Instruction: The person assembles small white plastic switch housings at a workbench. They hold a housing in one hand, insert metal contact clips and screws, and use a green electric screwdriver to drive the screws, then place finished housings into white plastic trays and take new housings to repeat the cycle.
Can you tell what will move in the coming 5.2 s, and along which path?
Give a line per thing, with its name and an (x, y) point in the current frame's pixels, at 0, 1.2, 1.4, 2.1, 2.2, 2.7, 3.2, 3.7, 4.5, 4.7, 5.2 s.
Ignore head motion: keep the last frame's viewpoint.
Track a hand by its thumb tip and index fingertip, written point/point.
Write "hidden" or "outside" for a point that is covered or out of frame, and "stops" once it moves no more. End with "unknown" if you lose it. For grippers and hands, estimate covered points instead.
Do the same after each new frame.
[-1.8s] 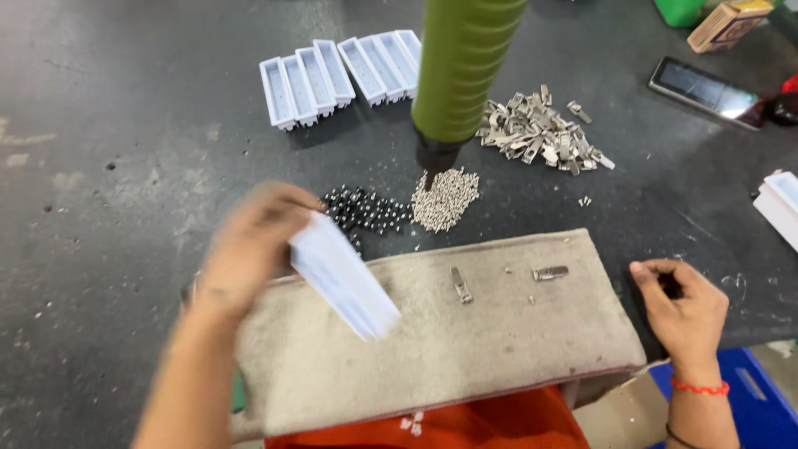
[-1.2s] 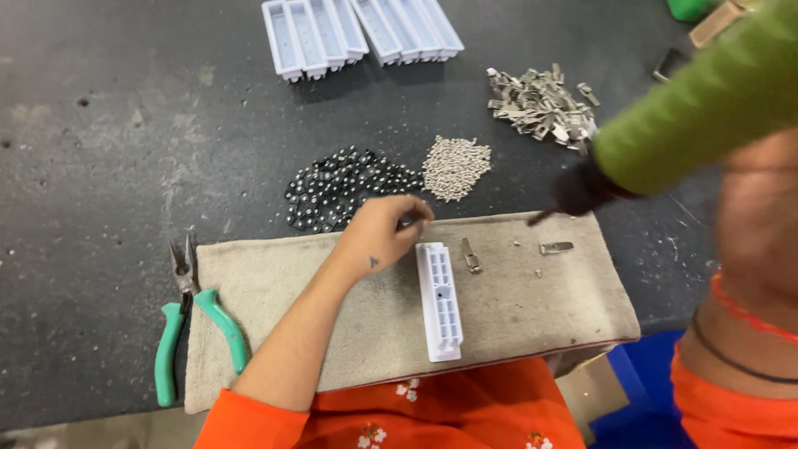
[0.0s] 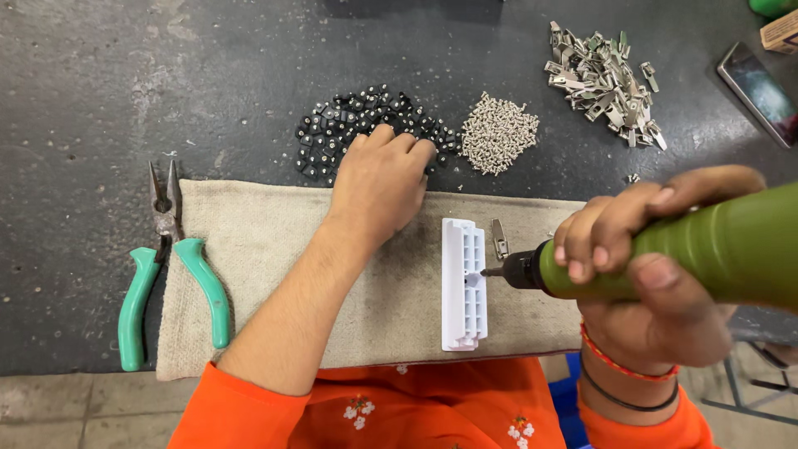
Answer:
green electric screwdriver: (680, 249) (667, 238) (673, 224) (705, 239) (704, 239) (691, 228) (688, 230) (695, 219) (677, 204) (669, 200) (672, 196)
left hand: (417, 175)/(420, 163) (436, 166)/(438, 156) (433, 158)/(436, 149) (468, 290)/(475, 277) (465, 294)/(473, 279) (469, 292)/(472, 277) (471, 290)/(472, 279) (471, 289)/(471, 279) (488, 359)/(460, 235) (488, 357)/(459, 234) (491, 364)/(458, 233)
right hand: (651, 262)/(668, 224) (605, 247)/(627, 208) (607, 247)/(630, 211) (688, 264)/(710, 239) (687, 263)/(710, 238) (658, 253)/(685, 228) (663, 252)/(689, 222) (646, 237)/(678, 215) (645, 229)/(675, 210) (644, 227)/(674, 204) (611, 229)/(647, 201)

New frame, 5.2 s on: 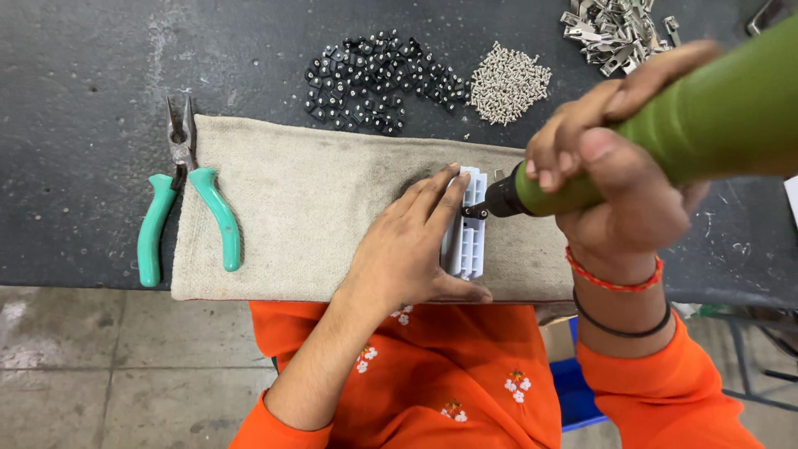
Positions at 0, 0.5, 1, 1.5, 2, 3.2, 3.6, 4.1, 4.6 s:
white plastic switch housing: (468, 224) (470, 226) (470, 225) (469, 223) (467, 237) (489, 238) (490, 245) (486, 237) (491, 220)
green electric screwdriver: (673, 131) (714, 146) (703, 152) (705, 144) outside outside outside outside outside
left hand: (484, 301)/(457, 173) (483, 297)/(457, 174) (482, 298)/(458, 174) (478, 294)/(455, 174) (449, 262)/(430, 227) (489, 252)/(476, 216) (488, 255)/(478, 213) (481, 240)/(469, 197) (508, 222)/(473, 183)
right hand: (598, 137)/(636, 106) (660, 140)/(684, 123) (648, 144)/(679, 120) (626, 151)/(664, 118) (681, 121)/(723, 85) (787, 206)/outside outside (740, 128)/(667, 110) (610, 79)/(599, 57)

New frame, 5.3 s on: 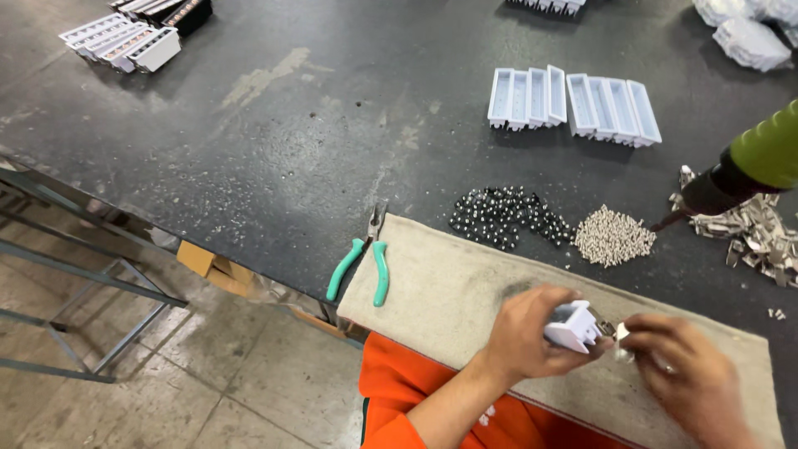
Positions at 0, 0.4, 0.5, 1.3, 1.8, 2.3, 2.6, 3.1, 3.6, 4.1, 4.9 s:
white plastic switch housing: (572, 327) (555, 329) (556, 328) (553, 337) (556, 333) (562, 338) (561, 347) (562, 348) (564, 348) (571, 345) (576, 348)
metal contact clip: (622, 342) (591, 372) (591, 372) (587, 357) (574, 341) (571, 349) (568, 355) (568, 355) (570, 355) (579, 357) (583, 356)
left hand: (608, 349)/(571, 301) (588, 353)/(565, 299) (589, 351)/(563, 295) (571, 358)/(568, 305) (572, 363)/(570, 298) (591, 360)/(584, 306) (597, 370)/(578, 314) (601, 370)/(580, 315) (601, 371)/(579, 313) (609, 369)/(586, 312) (613, 371)/(587, 311)
right hand: (632, 353)/(626, 337) (620, 394)/(627, 371) (601, 393)/(622, 375) (587, 382)/(612, 355) (566, 368)/(592, 344) (571, 370)/(589, 349) (589, 281)/(588, 271) (556, 273)/(556, 272) (569, 274)/(566, 267) (566, 275)/(565, 268) (645, 373)/(651, 354)

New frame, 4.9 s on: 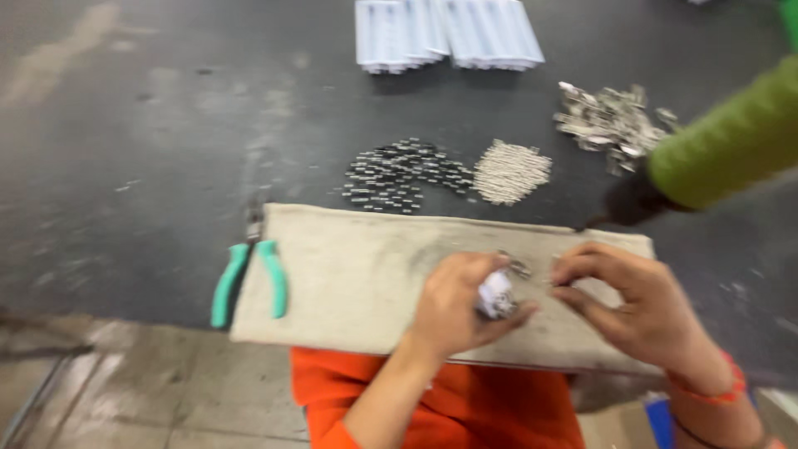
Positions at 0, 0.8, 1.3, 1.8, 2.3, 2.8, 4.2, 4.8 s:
white plastic switch housing: (496, 296) (488, 301) (493, 294) (493, 293) (496, 293) (499, 294) (449, 306) (505, 275)
green electric screwdriver: (729, 140) (729, 140) (729, 140) (753, 192) (745, 297) (735, 297) (783, 182) (597, 54)
metal contact clip: (504, 302) (497, 304) (502, 298) (502, 297) (505, 296) (508, 298) (460, 314) hidden
small silver screw: (554, 282) (499, 303) (502, 300) (503, 299) (509, 299) (511, 295) (460, 312) hidden
left hand: (533, 307)/(499, 258) (525, 313)/(495, 258) (536, 307)/(498, 257) (534, 301)/(495, 256) (531, 306)/(498, 255) (537, 307)/(502, 255) (497, 311)/(454, 260) (493, 318)/(477, 262)
right hand: (561, 298)/(563, 280) (518, 314)/(510, 300) (577, 243)/(572, 232) (755, 182)/(731, 156) outside/(760, 277) outside/(749, 273) (702, 300)/(652, 242) (503, 297)/(531, 252)

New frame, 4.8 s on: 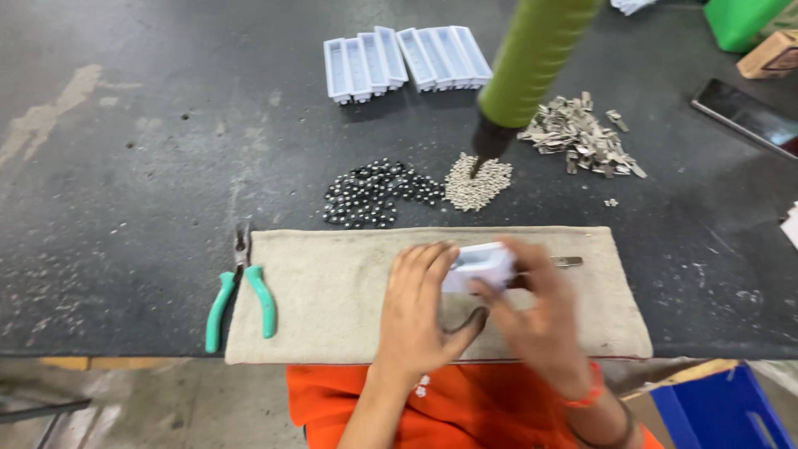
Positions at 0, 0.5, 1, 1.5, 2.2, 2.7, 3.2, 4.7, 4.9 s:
white plastic switch housing: (478, 268) (431, 266) (436, 265) (439, 263) (443, 262) (435, 265) (407, 280) (419, 270) (422, 270)
green electric screwdriver: (530, 62) (530, 62) (523, 96) (619, 157) (607, 140) (625, 116) (577, 62) stops
metal contact clip: hidden hidden hidden hidden hidden hidden hidden (569, 166) (549, 204)
left hand: (472, 311)/(447, 257) (468, 267)/(425, 239) (473, 270)/(428, 239) (475, 268)/(431, 237) (479, 266)/(432, 235) (466, 271)/(425, 240) (442, 287)/(402, 253) (451, 276)/(414, 245) (455, 276)/(416, 243)
right hand: (479, 290)/(500, 245) (537, 120)/(621, 28) (453, 87)/(478, 66) (557, 167)/(569, 136) (531, 158)/(544, 128) (544, 225)/(509, 174) (448, 288)/(455, 268) (580, 154)/(581, 142) (580, 202)/(573, 190)

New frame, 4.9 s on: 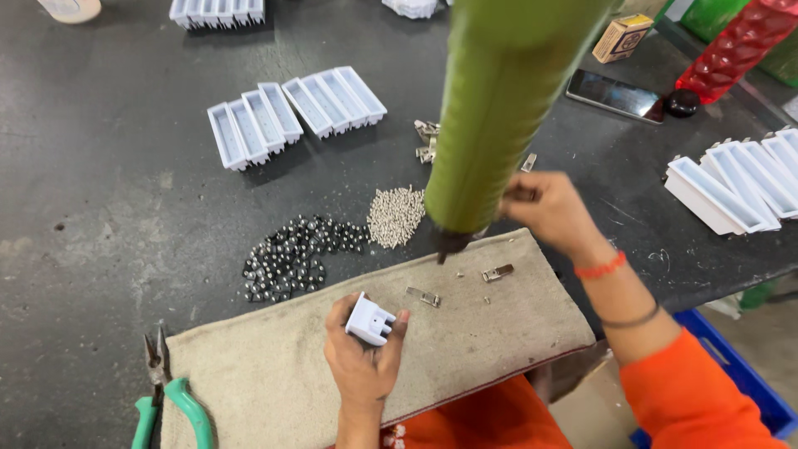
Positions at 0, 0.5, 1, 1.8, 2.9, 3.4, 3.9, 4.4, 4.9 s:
metal contact clip: (476, 215) (449, 349) (454, 344) (383, 312) (381, 329) (381, 328) (384, 327) stops
left hand: (404, 316)/(355, 295) (409, 314)/(356, 293) (415, 313)/(361, 292) (405, 321)/(367, 290) (413, 314)/(366, 290) (415, 315)/(370, 287) (419, 314)/(370, 288) (421, 312)/(372, 287) (423, 310)/(376, 284)
right hand: (501, 208)/(492, 198) (448, 332)/(447, 313) (470, 363)/(461, 338) (397, 337)/(395, 306) (422, 324)/(416, 293) (418, 241)/(415, 233) (417, 242)/(416, 235) (420, 250)/(419, 241) (419, 250)/(417, 241)

